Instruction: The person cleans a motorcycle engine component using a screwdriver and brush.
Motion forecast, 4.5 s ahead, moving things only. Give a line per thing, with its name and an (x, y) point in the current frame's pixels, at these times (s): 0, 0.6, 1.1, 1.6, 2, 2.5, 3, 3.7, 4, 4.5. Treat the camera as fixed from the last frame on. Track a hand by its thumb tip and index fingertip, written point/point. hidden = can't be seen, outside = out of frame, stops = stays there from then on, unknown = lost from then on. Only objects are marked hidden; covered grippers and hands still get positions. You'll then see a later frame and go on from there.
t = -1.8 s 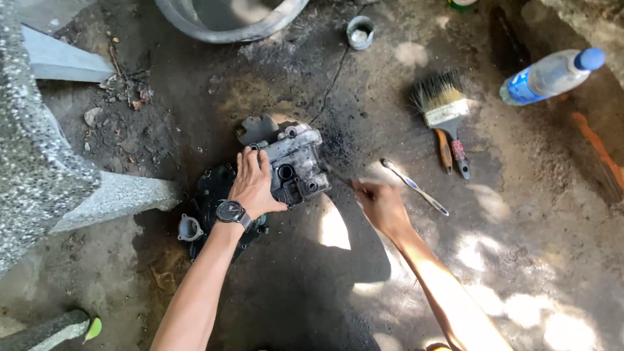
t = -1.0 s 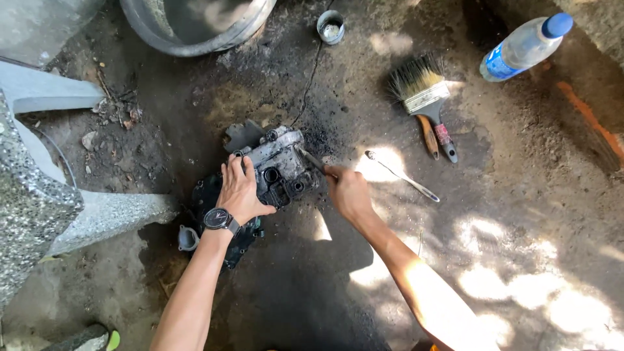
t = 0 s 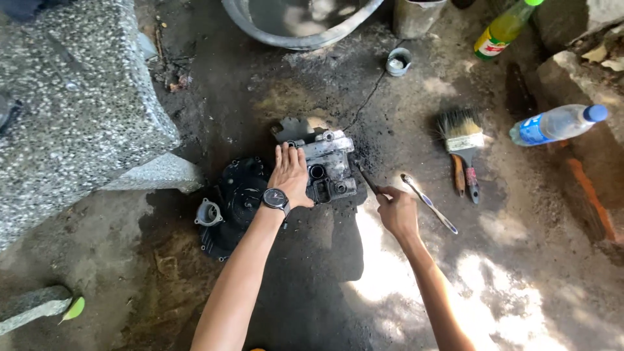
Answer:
long dark-handled wire brush: (375, 191) (372, 187) (378, 183) (369, 181) (373, 171) (369, 170) (383, 191) (372, 190) (373, 184) (380, 185)
right hand: (380, 196)/(380, 189) (374, 192)/(373, 184) (380, 187)/(379, 177) (375, 186)/(372, 180) (375, 178)/(374, 169) (371, 175)/(370, 170) (383, 194)/(384, 184) (377, 201)/(371, 190) (376, 192)/(372, 183) (384, 194)/(376, 182)

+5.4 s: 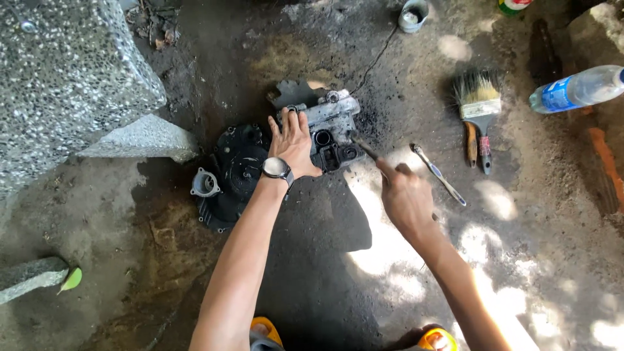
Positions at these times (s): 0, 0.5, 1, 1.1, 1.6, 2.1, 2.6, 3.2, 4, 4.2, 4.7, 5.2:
long dark-handled wire brush: (378, 160) (379, 167) (371, 183) (368, 179) (370, 187) (368, 171) (372, 175) (373, 176) (377, 190) (399, 183) (387, 165) (398, 166)
right hand: (385, 173)/(378, 161) (382, 175)/(376, 160) (377, 191)/(368, 179) (376, 192)/(366, 180) (378, 202)/(369, 188) (376, 187)/(367, 172) (379, 189)/(367, 170) (381, 188)/(368, 171) (386, 201)/(370, 184) (406, 195)/(398, 184) (402, 177)/(390, 168) (405, 174)/(399, 166)

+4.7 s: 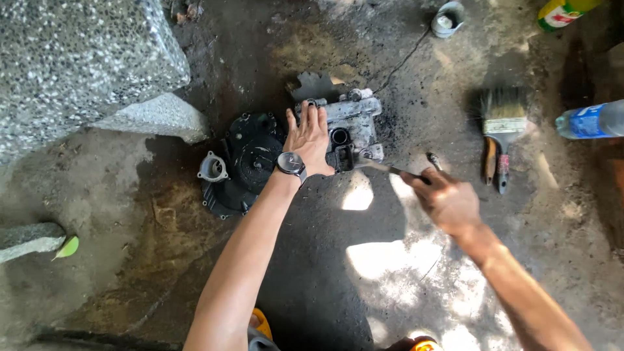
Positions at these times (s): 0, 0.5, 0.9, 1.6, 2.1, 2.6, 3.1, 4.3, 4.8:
long dark-handled wire brush: (402, 174) (415, 176) (401, 179) (402, 194) (414, 193) (396, 192) (391, 192) (400, 191) (401, 179)
right hand: (416, 188)/(405, 177) (421, 185)/(416, 176) (403, 191)/(400, 181) (414, 207)/(393, 189) (419, 202)/(418, 190) (397, 199)/(394, 186) (395, 199)/(389, 185) (408, 205)/(395, 193) (404, 191)/(401, 181)

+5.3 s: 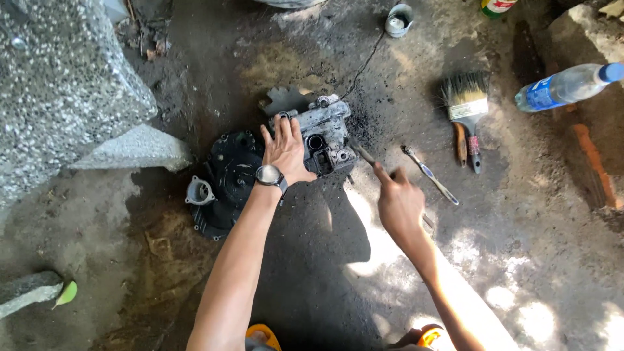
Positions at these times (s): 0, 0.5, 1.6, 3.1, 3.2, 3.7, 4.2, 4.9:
long dark-handled wire brush: (377, 167) (376, 166) (377, 168) (349, 163) (340, 165) (338, 172) (338, 162) (339, 167)
right hand: (393, 180)/(375, 165) (387, 177)/(375, 165) (391, 182)/(374, 170) (353, 169)/(348, 161) (344, 173)/(340, 162) (336, 174)/(332, 167) (345, 167)/(332, 153) (340, 173)/(334, 166)

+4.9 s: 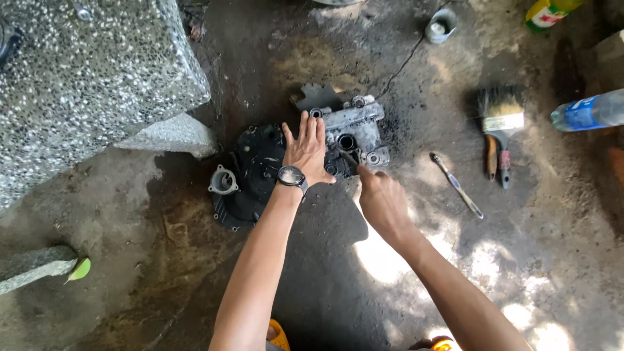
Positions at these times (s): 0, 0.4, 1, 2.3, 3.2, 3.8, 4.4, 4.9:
long dark-handled wire brush: (364, 170) (364, 161) (373, 154) (379, 145) (386, 153) (383, 145) (377, 154) (371, 153)
right hand: (365, 176)/(359, 168) (366, 167)/(359, 156) (362, 147)/(369, 158) (387, 153)/(375, 144) (393, 159)/(382, 156) (385, 152)/(377, 145) (376, 160)/(372, 153) (367, 153)/(362, 149)

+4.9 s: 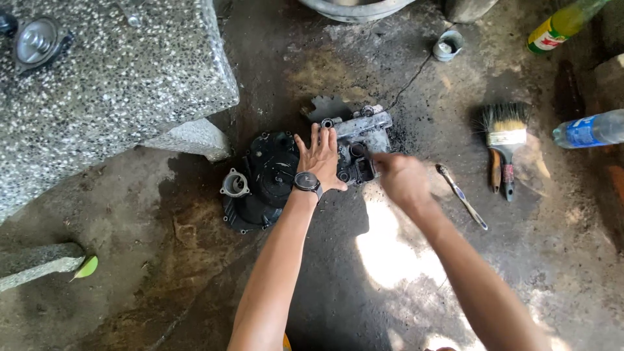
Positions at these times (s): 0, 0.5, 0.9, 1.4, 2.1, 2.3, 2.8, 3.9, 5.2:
long dark-handled wire brush: (384, 161) (393, 160) (399, 162) (413, 180) (406, 166) (413, 187) (382, 210) (380, 183) (377, 190)
left hand: (344, 190)/(329, 127) (343, 189)/(329, 127) (342, 188)/(330, 127) (340, 187)/(327, 125) (340, 188)/(327, 126) (340, 186)/(326, 125) (343, 187)/(323, 128) (350, 180)/(324, 134) (354, 180)/(324, 136)
right hand: (380, 161)/(375, 157) (390, 159)/(383, 154) (394, 166)/(387, 161) (411, 187)/(410, 176) (410, 173)/(404, 170) (416, 194)/(414, 186) (381, 219)/(385, 206) (378, 190)/(379, 181) (377, 197)/(378, 192)

